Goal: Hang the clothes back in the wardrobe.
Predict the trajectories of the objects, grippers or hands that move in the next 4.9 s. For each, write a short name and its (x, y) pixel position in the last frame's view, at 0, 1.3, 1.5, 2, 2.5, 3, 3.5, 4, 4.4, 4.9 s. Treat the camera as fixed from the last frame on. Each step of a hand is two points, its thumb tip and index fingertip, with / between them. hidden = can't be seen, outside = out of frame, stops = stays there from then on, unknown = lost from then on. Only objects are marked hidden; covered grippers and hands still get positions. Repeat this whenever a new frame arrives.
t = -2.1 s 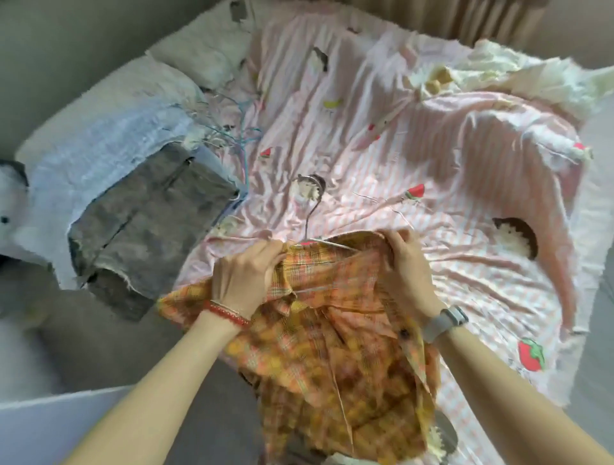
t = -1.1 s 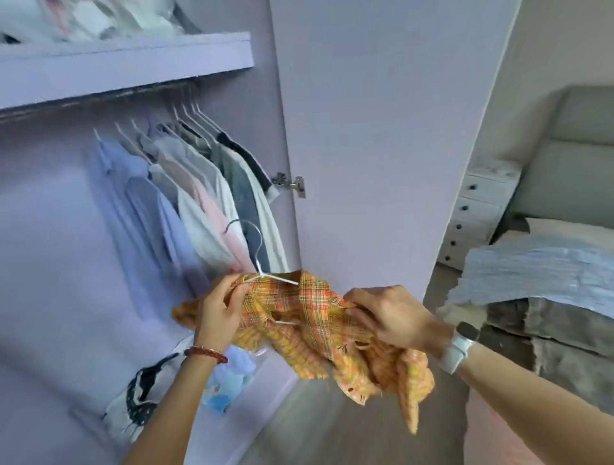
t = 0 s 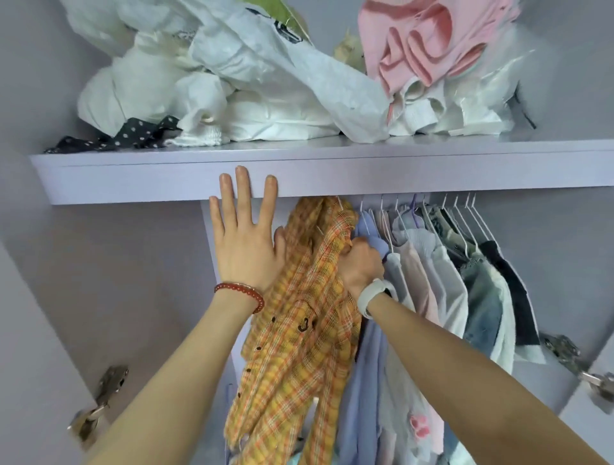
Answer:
orange plaid shirt on hanger: (299, 331) (321, 435) stops
left hand: (275, 224)/(265, 176) outside unknown

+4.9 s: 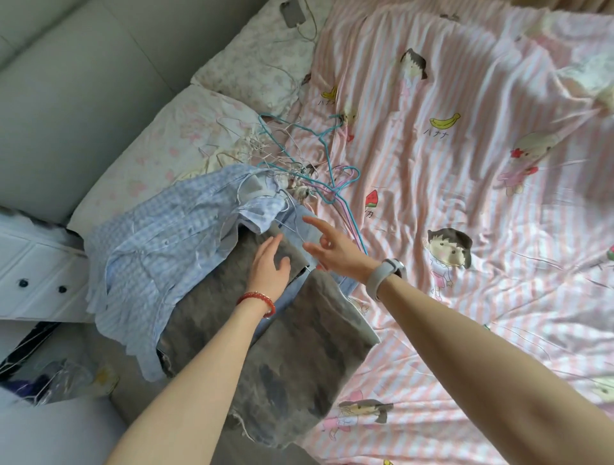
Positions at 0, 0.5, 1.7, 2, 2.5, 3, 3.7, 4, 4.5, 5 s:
camouflage shorts on white hanger: (278, 340) (288, 372) (298, 361) (289, 352) (291, 350) (266, 397) outside outside hidden hidden
blue gingham dress: (178, 249) (178, 249) (197, 263) (165, 264) (179, 257) stops
left hand: (284, 253)/(280, 231) (309, 282)/(312, 253) (281, 258)/(276, 263) (211, 234)/(214, 245) (282, 229)/(275, 214) (271, 319)/(274, 321) outside unknown
right hand: (306, 241)/(304, 216) (367, 286)/(366, 294) (356, 281)/(359, 288) (349, 283)/(354, 290) (348, 275)/(353, 284) (320, 310)/(324, 324) outside unknown

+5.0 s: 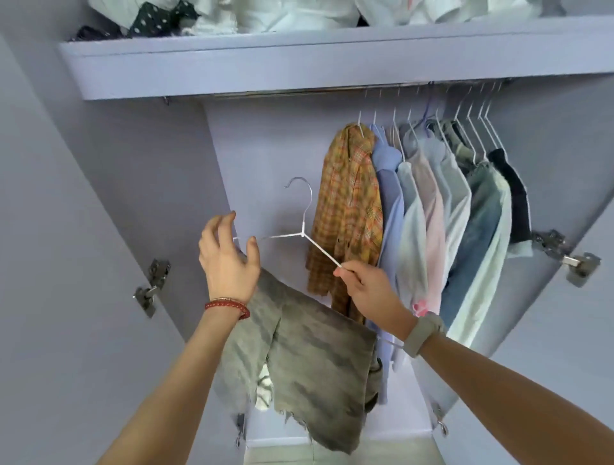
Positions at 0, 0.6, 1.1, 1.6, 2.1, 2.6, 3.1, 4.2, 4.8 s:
camouflage shorts on white hanger: (302, 355) (305, 216) (330, 231) (336, 237) stops
left hand: (251, 236)/(233, 214) (273, 130)/(263, 75) (272, 128)/(265, 73) (393, 325)/(395, 305) outside unknown
right hand: (340, 267)/(332, 273) (334, 153)/(327, 153) (340, 165)/(337, 155) (479, 359)/(487, 335) unknown

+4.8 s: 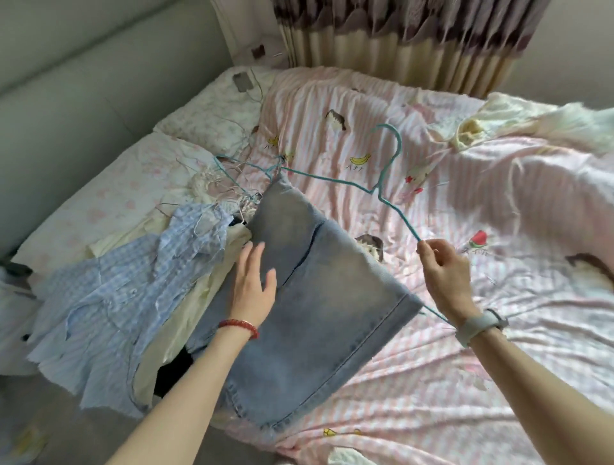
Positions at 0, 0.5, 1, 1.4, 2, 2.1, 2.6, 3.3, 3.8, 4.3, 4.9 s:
denim shorts on teal hanger: (307, 312) (310, 341) outside outside hidden hidden hidden hidden hidden hidden hidden
left hand: (271, 265)/(260, 239) (240, 217)/(240, 218) outside unknown
right hand: (419, 242)/(414, 250) (393, 215)/(390, 223) outside/(25, 323) outside unknown

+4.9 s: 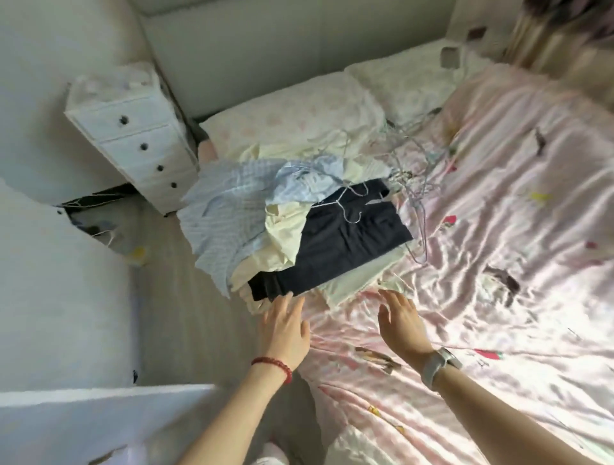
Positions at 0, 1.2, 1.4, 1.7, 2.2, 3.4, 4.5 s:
black shorts on pink hanger: (336, 240) (334, 275) (334, 269) (334, 264) (331, 254) (411, 270) outside
left hand: (304, 316)/(302, 290) (340, 265)/(344, 250) (339, 265)/(343, 249) (340, 261)/(341, 250) (376, 191)/(377, 176) (592, 145)/(570, 150) unknown
right hand: (383, 308)/(379, 290) (415, 188)/(409, 193) (423, 206)/(418, 205) (440, 208)/(442, 222) (482, 230)/(480, 247) outside outside

